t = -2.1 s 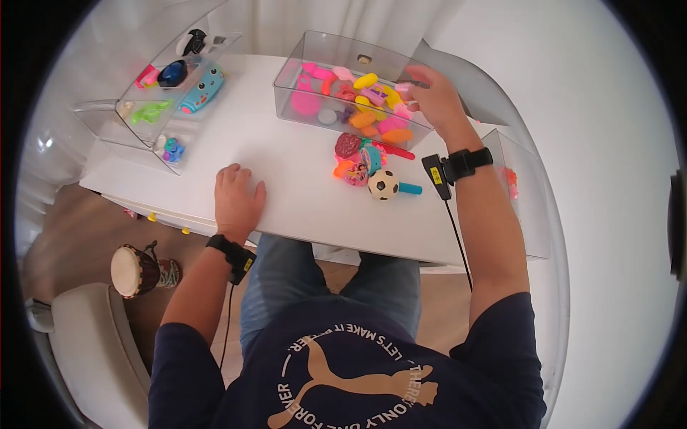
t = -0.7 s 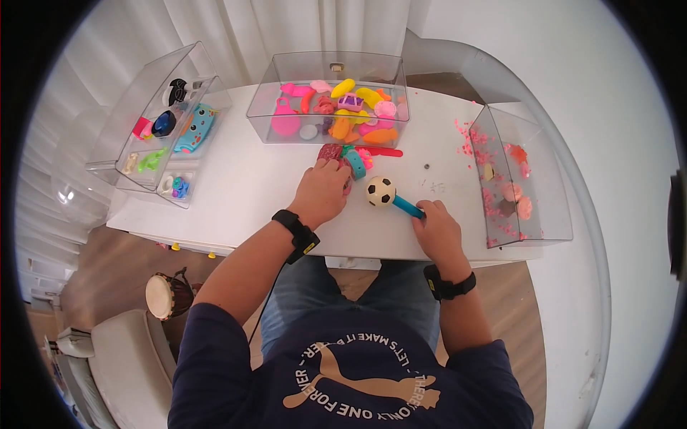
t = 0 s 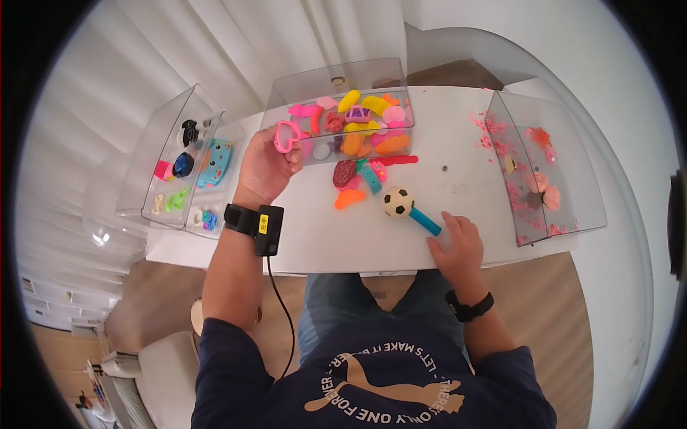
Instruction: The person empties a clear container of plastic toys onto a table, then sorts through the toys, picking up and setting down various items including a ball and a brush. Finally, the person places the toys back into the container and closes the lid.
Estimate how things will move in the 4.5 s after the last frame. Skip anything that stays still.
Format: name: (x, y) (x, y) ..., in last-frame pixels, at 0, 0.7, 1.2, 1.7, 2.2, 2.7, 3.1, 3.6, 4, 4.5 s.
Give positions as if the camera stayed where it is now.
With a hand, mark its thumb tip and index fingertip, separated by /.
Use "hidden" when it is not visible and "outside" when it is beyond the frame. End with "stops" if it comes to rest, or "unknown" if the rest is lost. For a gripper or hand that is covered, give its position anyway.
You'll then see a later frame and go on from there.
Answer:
pink heart-shaped toy: (287, 136) (298, 127) hidden hidden hidden hidden hidden hidden hidden hidden
flat orange toy food: (349, 198) (349, 198) (355, 197) (347, 203) (300, 171) (300, 108) hidden hidden hidden hidden
dark red toy steak: (343, 173) (343, 173) (343, 173) (343, 173) (343, 173) (343, 173) (343, 173) (339, 168) (289, 113) (318, 109)
left hand: (273, 125)/(290, 130) (319, 157)/(307, 143) (346, 209)/(347, 198) (334, 209)/(337, 203) (294, 177)/(302, 168) (290, 114)/(289, 108) (335, 168)/(330, 156) (337, 176)/(333, 172) (291, 124)/(287, 113) (346, 186)/(335, 172)

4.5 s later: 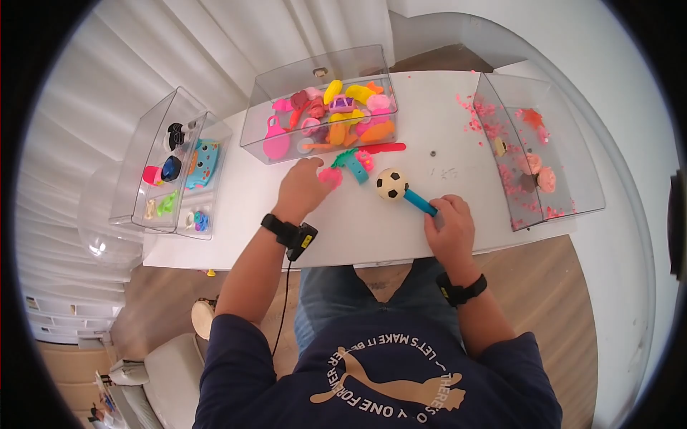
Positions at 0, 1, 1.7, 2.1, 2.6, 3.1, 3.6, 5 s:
pink scalloped disc: (331, 177) (320, 197) (334, 217) (277, 148) (297, 135) stops
green toy leaf: (342, 159) (342, 159) (342, 159) (342, 159) (342, 159) (347, 157) (311, 163) (301, 120)
left hand: (331, 178)/(319, 164) (300, 181)/(302, 173) (331, 229)/(335, 215) (278, 153)/(276, 145) (318, 157)/(318, 140) (337, 169)/(338, 162) (305, 180)/(304, 179) (349, 182)/(356, 161)

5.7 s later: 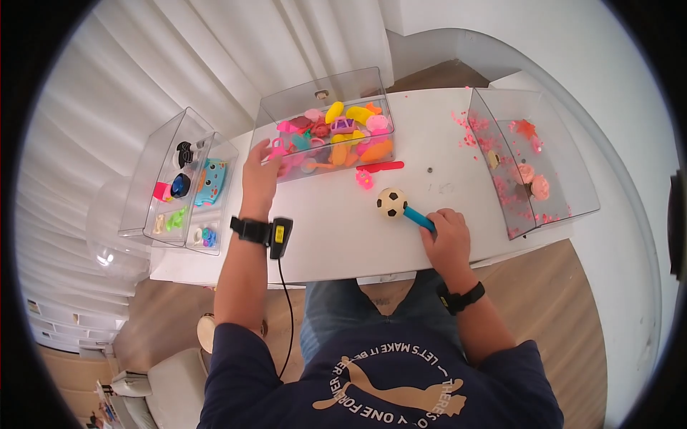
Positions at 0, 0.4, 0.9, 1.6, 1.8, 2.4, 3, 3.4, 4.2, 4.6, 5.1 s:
soccer ball toy with blue handle: (399, 207) (403, 206) (395, 148) (363, 140) stops
red toy knife: (381, 166) (381, 166) (381, 166) (381, 166) (370, 164) (377, 169) (379, 182) (379, 180) (376, 180) (331, 113) (344, 128)
small pink toy: (365, 179) (365, 179) (365, 179) (365, 179) (363, 177) (369, 197) (386, 186) (382, 182) (363, 136) (351, 109) hidden
left hand: (278, 155)/(269, 141) (285, 246)/(278, 237) (278, 247)/(272, 241) stops
right hand: (426, 229)/(430, 220) (423, 230)/(429, 223) (413, 168)/(420, 158) (361, 186)/(363, 172) (355, 190)/(363, 174) (367, 203)/(370, 194) (384, 188)/(382, 182) (384, 184)/(381, 179) (380, 183)/(380, 180) (338, 124)/(332, 110) (345, 114)/(339, 95)

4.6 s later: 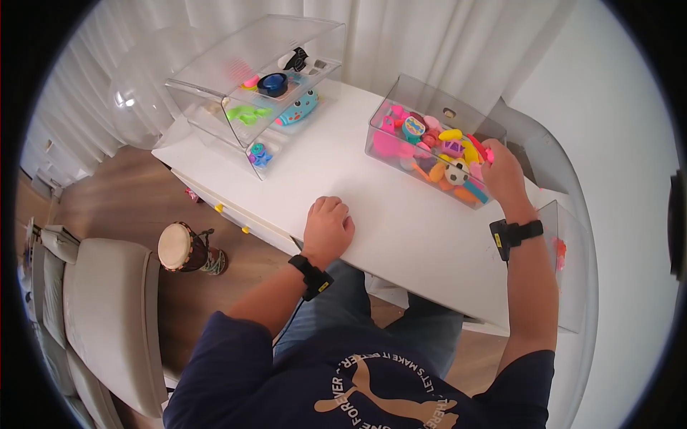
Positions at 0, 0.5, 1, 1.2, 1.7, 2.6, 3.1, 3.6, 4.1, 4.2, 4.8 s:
red toy knife: (479, 148) (469, 162) hidden hidden hidden hidden hidden hidden hidden hidden hidden
clear plastic toy container: (436, 140) (436, 140) (437, 140) (436, 141) (437, 141) (437, 145) (464, 156) (473, 158) stops
left hand: (346, 220)/(345, 215) (346, 219)/(345, 214) (346, 220)/(346, 213) (347, 218)/(345, 214) (347, 219)/(347, 213) (353, 222)/(353, 214) (343, 217)/(343, 209) (305, 147)/(305, 150) (265, 102)/(277, 112) (266, 104)/(276, 110) (260, 115)/(276, 118)
right hand: (484, 162)/(484, 148) (480, 154)/(485, 136) (501, 169)/(505, 169) (494, 174)/(494, 175) (498, 173)/(497, 178) (500, 181)/(497, 187) (515, 197)/(516, 197) (526, 196)/(523, 203) stops

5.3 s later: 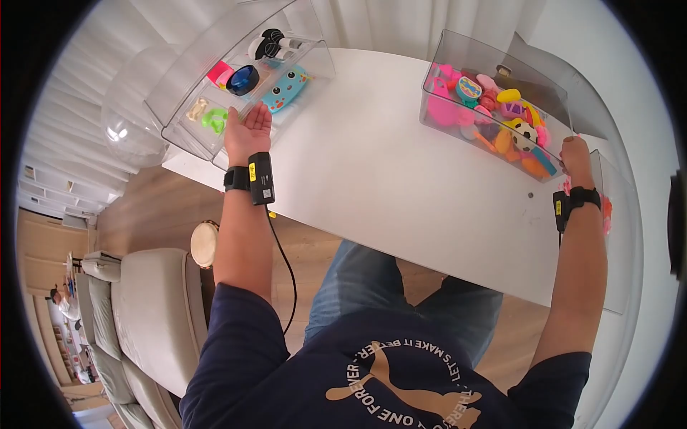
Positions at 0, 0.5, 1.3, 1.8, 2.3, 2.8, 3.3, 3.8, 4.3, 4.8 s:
left hand: (229, 109)/(252, 107) (232, 106)/(257, 104) (238, 102)/(256, 100) (279, 155)/(272, 147) (273, 145)/(272, 144) (269, 140)/(270, 139) (270, 141)/(269, 142) (274, 133)/(274, 135) stops

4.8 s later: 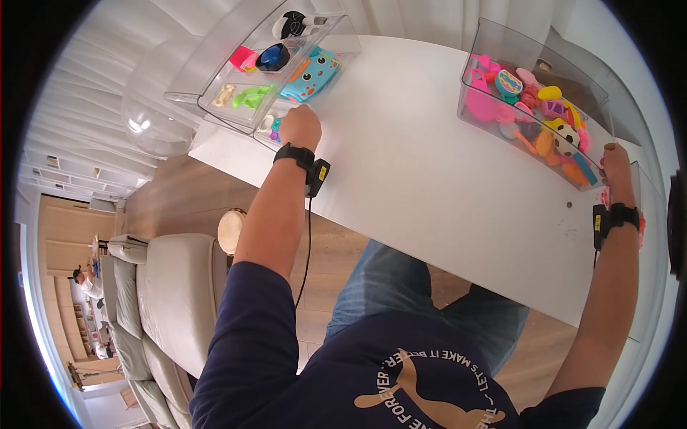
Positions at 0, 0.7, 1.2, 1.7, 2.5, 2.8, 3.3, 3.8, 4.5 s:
clear plastic toy container: (537, 103) (537, 103) (537, 103) (537, 103) (537, 103) (516, 99) (515, 97) (515, 102) (516, 104)
left hand: (306, 118)/(305, 118) (318, 170)/(311, 158) (327, 182)/(319, 172) (336, 184)/(330, 171) (333, 188)/(330, 176) (343, 184)/(337, 172) (425, 104)/(397, 92) (423, 96)/(418, 112) (418, 104)/(414, 109)
right hand: (609, 151)/(604, 153) (609, 149)/(604, 149) (609, 149)/(604, 152) (607, 151)/(602, 152) (591, 153)/(591, 149) (585, 142)/(582, 137) (590, 161)/(591, 151) (589, 177)/(595, 162) (585, 179)/(590, 166)

